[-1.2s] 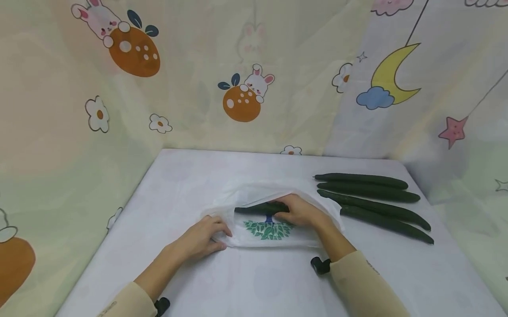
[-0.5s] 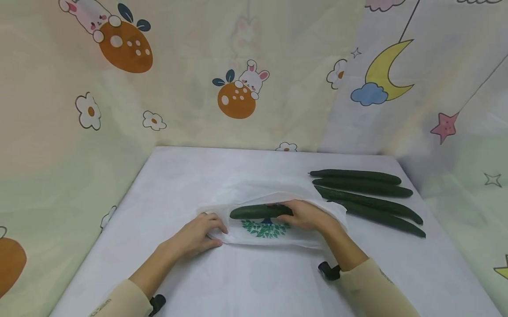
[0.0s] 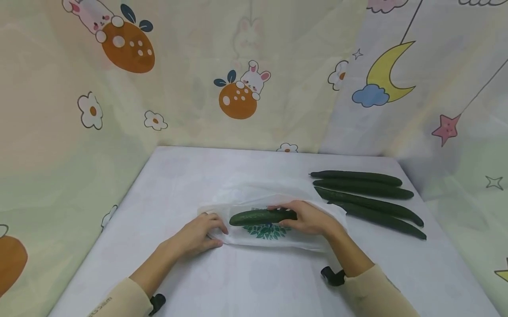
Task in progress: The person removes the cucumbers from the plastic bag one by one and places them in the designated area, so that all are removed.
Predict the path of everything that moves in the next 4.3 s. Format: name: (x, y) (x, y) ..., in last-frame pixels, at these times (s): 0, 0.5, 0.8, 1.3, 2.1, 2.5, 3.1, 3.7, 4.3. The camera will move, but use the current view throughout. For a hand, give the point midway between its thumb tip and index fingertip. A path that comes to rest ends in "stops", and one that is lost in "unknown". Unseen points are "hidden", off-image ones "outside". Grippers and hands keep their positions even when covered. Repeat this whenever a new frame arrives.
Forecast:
dark green cucumber: (279, 216) (275, 216) (271, 217) (269, 213) (277, 218) (297, 218) (330, 210) (357, 206) (371, 214)
right hand: (275, 219) (272, 219) (268, 219) (267, 214) (276, 220) (296, 221) (328, 214) (355, 210) (371, 217)

